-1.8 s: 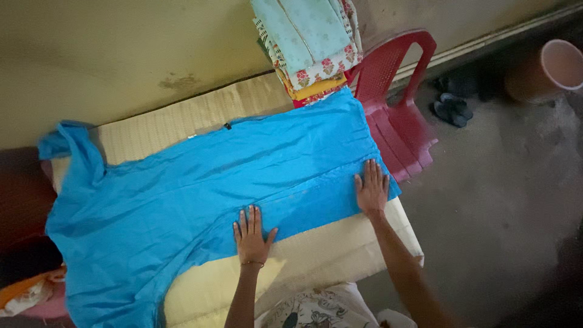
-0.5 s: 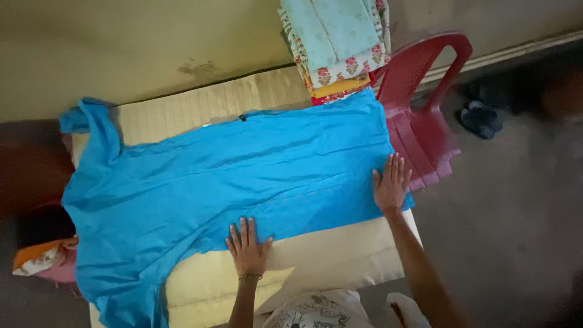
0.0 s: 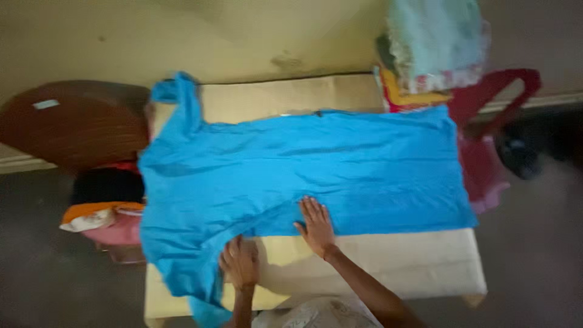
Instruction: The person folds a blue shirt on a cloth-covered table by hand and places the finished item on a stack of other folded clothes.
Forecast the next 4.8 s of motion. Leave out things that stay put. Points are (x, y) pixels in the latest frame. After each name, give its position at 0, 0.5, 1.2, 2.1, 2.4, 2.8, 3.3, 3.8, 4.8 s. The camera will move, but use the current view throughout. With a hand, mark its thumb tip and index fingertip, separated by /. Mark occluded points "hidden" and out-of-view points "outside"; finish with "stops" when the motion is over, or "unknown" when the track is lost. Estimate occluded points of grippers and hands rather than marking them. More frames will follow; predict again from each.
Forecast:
blue shirt: (296, 175) (307, 176) (302, 177) (309, 178) (312, 179) (309, 181) (308, 180) (304, 177) (313, 177)
left hand: (255, 247)/(240, 236) (218, 262)/(214, 247) (204, 263)/(213, 263) (188, 227)/(183, 218) (188, 233)/(185, 226) (186, 250)/(187, 240) (213, 223)/(203, 217) (245, 224)/(227, 204) (263, 229)/(214, 207)
right hand: (296, 223)/(302, 202) (260, 244)/(261, 231) (251, 227)/(245, 211) (258, 195)/(263, 198) (261, 188)/(264, 195) (284, 216)/(284, 215) (300, 215)/(303, 219) (265, 218)/(265, 210) (235, 194)/(240, 189)

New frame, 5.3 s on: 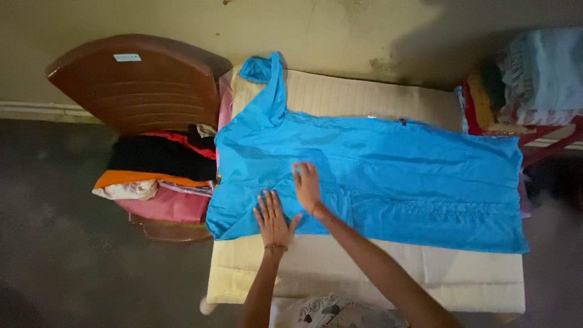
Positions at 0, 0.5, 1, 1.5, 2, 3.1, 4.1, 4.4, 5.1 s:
blue shirt: (363, 179) (357, 173) (347, 182) (340, 171) (345, 171) (353, 169) stops
left hand: (301, 217)/(272, 192) (301, 214)/(281, 194) (353, 227)/(337, 202) (374, 227)/(356, 203) (380, 225)/(361, 201) (391, 218)/(378, 194) (372, 194)/(367, 178) (409, 224)/(398, 197) (388, 222)/(368, 196)
right hand: (293, 174)/(294, 168) (313, 207)/(325, 186) (366, 217)/(376, 199) (411, 213)/(424, 195) (467, 202)/(484, 191) (471, 204)/(493, 194) (435, 199)/(439, 189) (420, 214)/(430, 195) (458, 203)/(480, 193)

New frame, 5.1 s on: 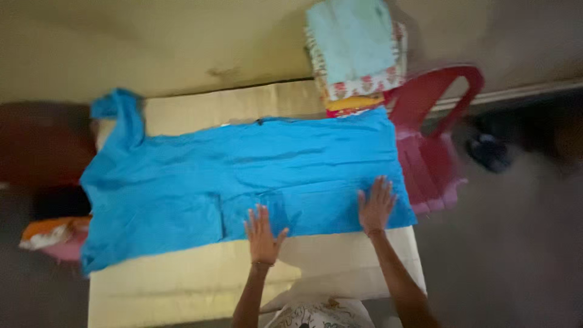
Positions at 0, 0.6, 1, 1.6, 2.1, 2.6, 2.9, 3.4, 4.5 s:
blue shirt: (242, 182) (253, 176) (258, 184) (263, 181) (257, 172) (252, 178) (251, 184) (254, 208) (247, 198)
left hand: (286, 229)/(261, 208) (214, 245)/(192, 228) (202, 232)/(178, 217) (172, 232)/(166, 226) (161, 202)/(150, 197) (216, 153)/(205, 131) (207, 156)/(205, 147) (191, 230)/(199, 217) (313, 232)/(312, 210)
right hand: (358, 193)/(377, 178) (243, 221)/(252, 197) (288, 207)/(298, 188) (366, 179)/(367, 168) (361, 162)/(365, 153) (326, 130)/(321, 115) (335, 130)/(334, 125) (366, 195)/(357, 176) (399, 194)/(412, 198)

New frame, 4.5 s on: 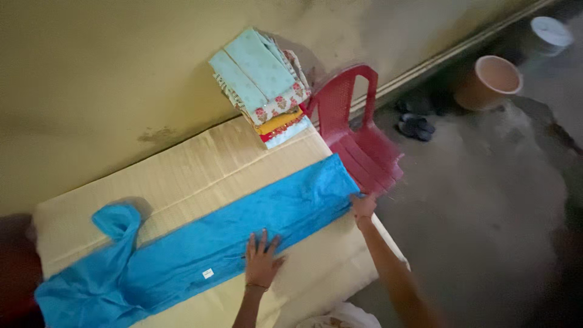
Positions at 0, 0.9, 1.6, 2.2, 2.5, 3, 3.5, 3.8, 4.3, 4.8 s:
left hand: (286, 257)/(278, 234) (306, 245)/(296, 218) (279, 219)/(258, 202) (276, 218)/(254, 203) (297, 207)/(279, 189) (261, 220)/(234, 206) (207, 241)/(174, 238) (236, 234)/(205, 227) (271, 228)/(251, 213) (270, 228)/(251, 212)
right hand: (352, 190)/(364, 189) (319, 178)/(330, 160) (296, 193)/(305, 172) (325, 189)/(336, 170) (292, 201)/(293, 184) (288, 203)/(290, 182) (306, 177)/(315, 157) (293, 183)/(302, 166) (270, 203)/(276, 181) (307, 169)/(320, 151)

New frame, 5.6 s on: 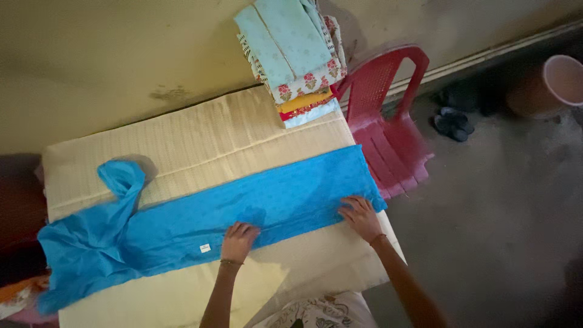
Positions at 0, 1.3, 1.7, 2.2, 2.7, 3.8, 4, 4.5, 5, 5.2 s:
left hand: (259, 234)/(258, 231) (280, 207)/(266, 189) (283, 205)/(264, 186) (283, 206)/(264, 187) (309, 235)/(306, 231) (297, 217)/(278, 194) (296, 217)/(277, 194) (301, 215)/(278, 192) (261, 209)/(238, 194) (247, 207)/(222, 196)
right hand: (341, 216)/(339, 210) (280, 200)/(283, 182) (317, 177)/(330, 156) (342, 187)/(361, 169) (365, 182)/(371, 181) (330, 172)/(345, 152) (336, 175)/(354, 157) (345, 194)/(363, 177) (286, 197)/(289, 178) (309, 184)/(318, 164)

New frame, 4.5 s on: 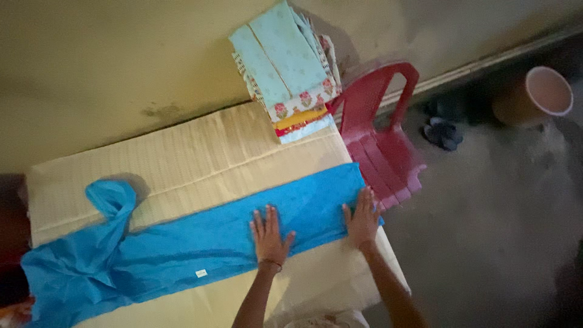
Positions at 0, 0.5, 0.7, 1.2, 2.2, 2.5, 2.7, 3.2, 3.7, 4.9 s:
blue shirt: (206, 246) (208, 247) (210, 240) (209, 240) (207, 242) (207, 240) (210, 241) (206, 243) (211, 240) (224, 251)
left hand: (298, 230)/(275, 206) (257, 225)/(233, 210) (243, 223)/(217, 212) (245, 227)/(218, 215) (280, 215)/(259, 195) (253, 215)/(230, 198) (246, 226)/(222, 209) (231, 255)/(212, 236) (153, 286)/(119, 275) (90, 266)/(89, 269)
right hand: (342, 207)/(360, 190) (283, 212)/(285, 192) (306, 198)/(314, 177) (341, 195)/(357, 177) (287, 200)/(293, 177) (327, 179)/(340, 159) (336, 189)/(352, 171) (303, 213)/(315, 190) (196, 260)/(195, 231) (79, 312)/(71, 296)

